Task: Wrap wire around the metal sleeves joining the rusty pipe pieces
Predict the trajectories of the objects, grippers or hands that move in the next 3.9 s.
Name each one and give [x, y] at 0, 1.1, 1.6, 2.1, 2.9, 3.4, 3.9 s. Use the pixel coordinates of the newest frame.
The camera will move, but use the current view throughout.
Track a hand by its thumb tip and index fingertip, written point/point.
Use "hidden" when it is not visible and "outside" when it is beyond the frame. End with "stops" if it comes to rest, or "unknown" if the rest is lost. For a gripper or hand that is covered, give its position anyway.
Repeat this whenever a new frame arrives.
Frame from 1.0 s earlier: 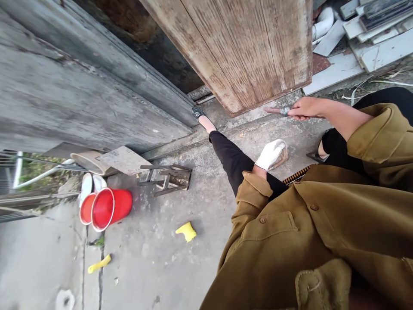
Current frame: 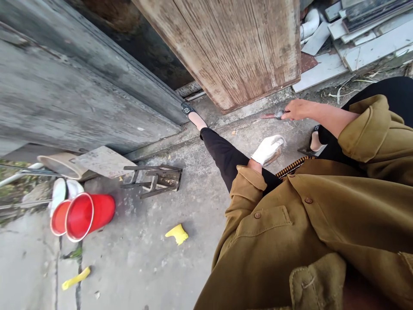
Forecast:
long rusty pipe with wire wrapping: [281, 115] [293, 140] [281, 103] [287, 140] [288, 138] [281, 114] [279, 117]
left hand: [284, 138]/[282, 142] [282, 134]/[279, 138] [284, 133]/[284, 142] [274, 129]/[274, 135] [275, 130]/[273, 137] [280, 133]/[278, 138] [274, 129]/[272, 138]
right hand: [282, 120]/[292, 120] [292, 138]/[301, 137] [281, 108]/[288, 111] [289, 141]/[299, 137] [292, 138]/[299, 137] [282, 119]/[290, 120] [276, 122]/[283, 126]

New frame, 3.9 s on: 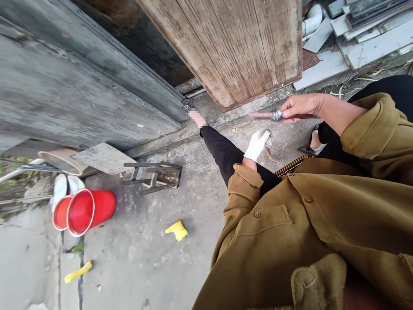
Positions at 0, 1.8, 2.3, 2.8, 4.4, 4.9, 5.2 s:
long rusty pipe with wire wrapping: [279, 115] [277, 98] [290, 140] [277, 108] [282, 87] [292, 139] [277, 109]
short rusty pipe piece with wire coil: [268, 148] [271, 148] [274, 149] [280, 147] [283, 142] [270, 146] [276, 143]
left hand: [274, 128]/[271, 136] [279, 131]/[276, 138] [281, 134]/[277, 138] [287, 133]/[284, 141] [286, 132]/[283, 140] [277, 130]/[274, 136] [279, 129]/[276, 137]
right hand: [276, 121]/[283, 124] [274, 100]/[280, 109] [291, 143]/[300, 136] [274, 114]/[285, 116] [278, 93]/[283, 101] [294, 141]/[302, 135] [276, 115]/[283, 118]

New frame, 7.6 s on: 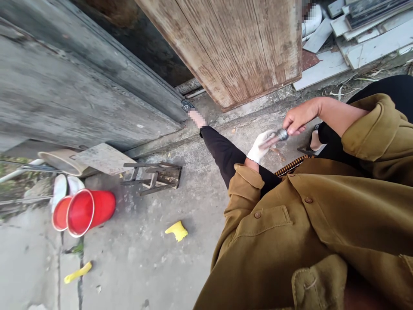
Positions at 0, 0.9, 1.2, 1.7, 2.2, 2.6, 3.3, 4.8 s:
long rusty pipe with wire wrapping: [284, 134] [277, 122] [280, 111] [278, 119] [285, 125] [280, 110] [281, 129] [289, 137]
short rusty pipe piece with wire coil: [274, 149] [274, 145] [273, 146] [271, 147] [281, 143] [269, 148] [270, 150] [272, 146]
right hand: [285, 139]/[293, 136] [279, 127]/[288, 127] [281, 116]/[290, 115] [278, 125]/[287, 125] [287, 129]/[296, 125] [277, 116]/[285, 119] [282, 133]/[293, 131] [294, 138]/[301, 135]

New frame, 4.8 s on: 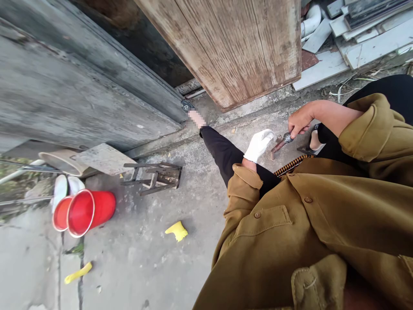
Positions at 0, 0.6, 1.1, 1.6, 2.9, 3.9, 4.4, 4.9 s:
long rusty pipe with wire wrapping: [288, 137] [278, 116] [283, 135] [279, 116] [278, 100] [276, 107] [279, 121] [288, 136]
left hand: [276, 133]/[272, 138] [285, 135]/[281, 142] [280, 133]/[275, 138] [284, 138]/[282, 145] [273, 131]/[274, 137] [278, 134]/[278, 141] [274, 131]/[274, 137] [279, 135]/[276, 141]
right hand: [293, 138]/[301, 135] [280, 120]/[289, 121] [286, 137]/[296, 134] [279, 121]/[287, 120] [276, 108]/[282, 113] [276, 111]/[284, 115] [281, 127]/[290, 127] [290, 137]/[298, 133]

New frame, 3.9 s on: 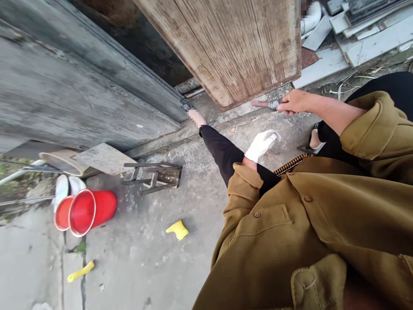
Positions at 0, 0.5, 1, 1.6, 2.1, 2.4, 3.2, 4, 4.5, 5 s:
long rusty pipe with wire wrapping: [276, 105] [279, 119] [288, 135] [277, 109] [280, 114] [278, 114] [277, 114] [278, 104] [286, 138] [288, 125]
right hand: [276, 109]/[284, 113] [281, 126]/[290, 126] [290, 136]/[298, 132] [279, 114]/[288, 116] [278, 122]/[287, 123] [279, 120]/[288, 120] [278, 119]/[288, 119] [276, 108]/[286, 111] [291, 139]/[299, 137] [290, 128]/[300, 124]

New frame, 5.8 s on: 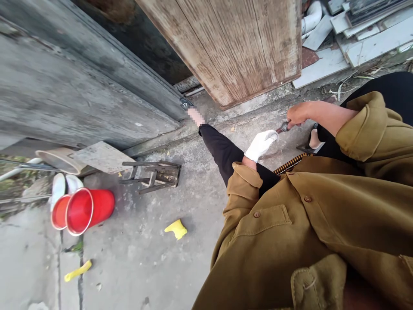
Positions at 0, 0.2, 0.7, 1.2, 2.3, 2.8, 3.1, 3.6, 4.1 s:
long rusty pipe with wire wrapping: [287, 136] [286, 139] [284, 122] [279, 91] [274, 115] [289, 142] [281, 104] [290, 140] [280, 120]
left hand: [276, 137]/[276, 141] [272, 132]/[270, 137] [278, 137]/[277, 140] [276, 129]/[275, 137] [278, 135]/[277, 142] [279, 137]/[277, 141] [285, 135]/[280, 141] [272, 138]/[272, 142] [283, 140]/[279, 145]

